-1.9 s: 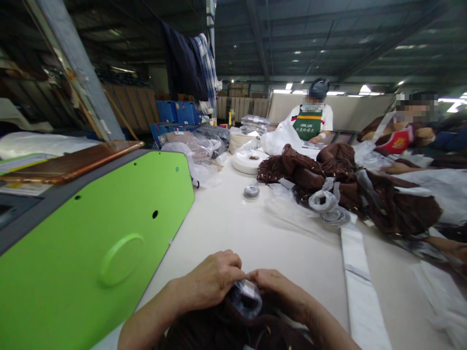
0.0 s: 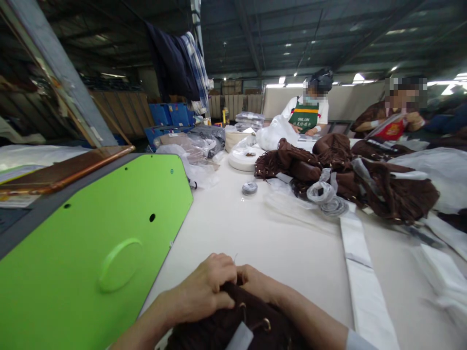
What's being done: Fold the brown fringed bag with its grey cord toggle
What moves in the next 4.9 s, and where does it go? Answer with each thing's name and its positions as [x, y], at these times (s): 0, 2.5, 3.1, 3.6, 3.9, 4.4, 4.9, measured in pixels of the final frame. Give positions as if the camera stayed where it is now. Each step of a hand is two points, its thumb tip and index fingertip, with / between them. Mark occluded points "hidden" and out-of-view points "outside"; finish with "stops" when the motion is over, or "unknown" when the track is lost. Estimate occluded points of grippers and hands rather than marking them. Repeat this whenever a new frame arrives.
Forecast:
brown fringed bag with grey cord toggle: [241, 326] outside [255, 335] [256, 339] [268, 316] [260, 305] [263, 329]
left hand: [229, 299]/[229, 293] outside/[234, 337] [253, 277]/[248, 262] [254, 274]/[262, 265] outside outside [229, 307]/[235, 320]
right hand: [229, 297]/[230, 292] outside [271, 268]/[266, 261] [273, 266]/[266, 264] [273, 267]/[269, 266] stops

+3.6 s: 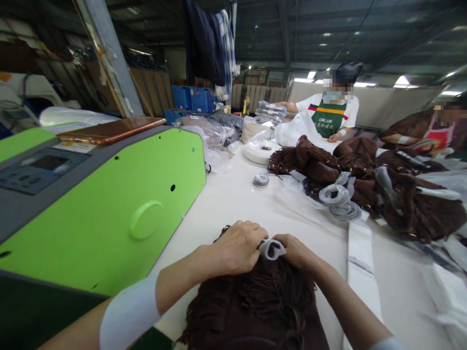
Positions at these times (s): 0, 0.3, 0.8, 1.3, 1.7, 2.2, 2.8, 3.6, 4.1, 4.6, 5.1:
brown fringed bag with grey cord toggle: [252, 306] [265, 290] [259, 280] [260, 298] [263, 292] [248, 284] [254, 275] [253, 278] [253, 291] [265, 311] [268, 312]
left hand: [258, 252]/[266, 246] outside/[263, 330] outside/[281, 348] [236, 270]/[239, 283] [281, 320]/[276, 290] unknown
right hand: [275, 251]/[268, 249] [274, 252]/[270, 252] [275, 253]/[270, 251] [276, 255]/[269, 252] [274, 256]/[269, 252] [272, 256]/[270, 251] [273, 257]/[270, 252] [272, 256]/[271, 252] [274, 256]/[272, 252] [270, 257]/[270, 252] [297, 258]/[295, 246]

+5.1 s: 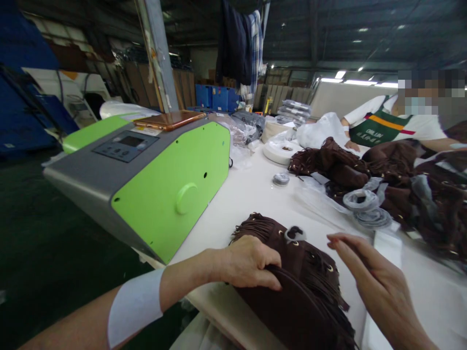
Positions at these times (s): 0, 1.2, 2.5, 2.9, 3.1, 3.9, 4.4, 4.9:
brown fringed bag with grey cord toggle: [292, 290] [278, 263] [286, 264] [285, 267] [286, 269] [284, 270] [286, 268] [284, 272]
left hand: [278, 290]/[274, 279] [256, 268]/[258, 245] unknown
right hand: [324, 247]/[320, 238] [287, 258]/[289, 261] [283, 251]/[284, 252] [284, 251]/[284, 252] [285, 252]/[285, 253] stops

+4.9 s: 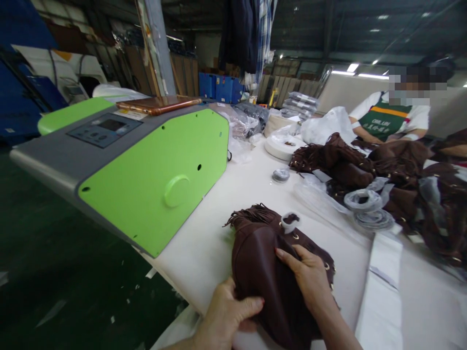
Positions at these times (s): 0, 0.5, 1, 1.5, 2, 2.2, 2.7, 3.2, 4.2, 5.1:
brown fringed bag with grey cord toggle: [276, 272] [281, 272] [282, 275] [283, 275] [281, 276] [283, 280] [285, 283] [288, 280] [302, 285] [302, 291]
left hand: [266, 299]/[256, 275] [282, 300]/[278, 284] [275, 283]/[273, 275] [276, 291]/[271, 273] [276, 292]/[290, 302] [277, 287]/[280, 284] [279, 295]/[280, 290] [274, 285]/[276, 281] [263, 240]/[253, 228] [265, 253]/[260, 245]
right hand: [277, 249]/[278, 256] [281, 248]/[282, 255] [286, 247]/[284, 246] [296, 252]/[289, 248] [293, 253]/[288, 250] [295, 252]/[289, 247] [317, 319]/[304, 272] outside/[294, 297] unknown

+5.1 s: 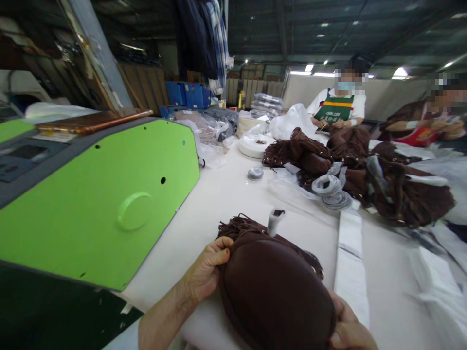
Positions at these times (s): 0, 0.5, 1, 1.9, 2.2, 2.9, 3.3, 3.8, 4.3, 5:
brown fringed bag with grey cord toggle: [274, 287] [273, 288] [273, 302] [268, 294] [271, 290] [267, 287] [265, 290] [265, 291] stops
left hand: [234, 258]/[233, 250] [254, 270]/[257, 244] [272, 315]/[271, 284] [246, 331]/[236, 308] [250, 333]/[254, 296] [259, 295]/[252, 288] [248, 301]/[241, 288] [245, 310]/[237, 287] [235, 290]/[244, 265] [227, 307]/[244, 310]
right hand: [333, 347]/[306, 288] outside/[307, 296] [320, 335]/[322, 285] [289, 299]/[287, 285] [286, 291]/[287, 279] [283, 292]/[283, 283] [286, 291]/[286, 284] [291, 319]/[286, 286] [289, 320]/[287, 310] [305, 323]/[291, 319]

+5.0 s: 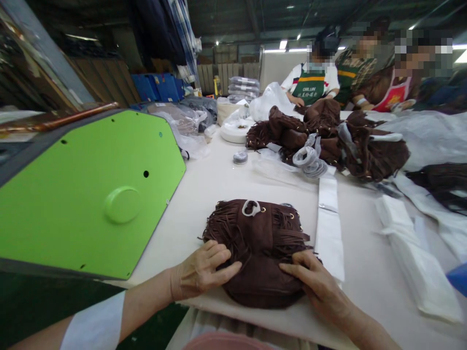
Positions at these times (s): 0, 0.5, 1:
left hand: [224, 269]/[240, 268] [230, 275]/[243, 271] [216, 259]/[213, 231]
right hand: [292, 268]/[282, 268] [287, 288]/[264, 276] [296, 283]/[273, 269]

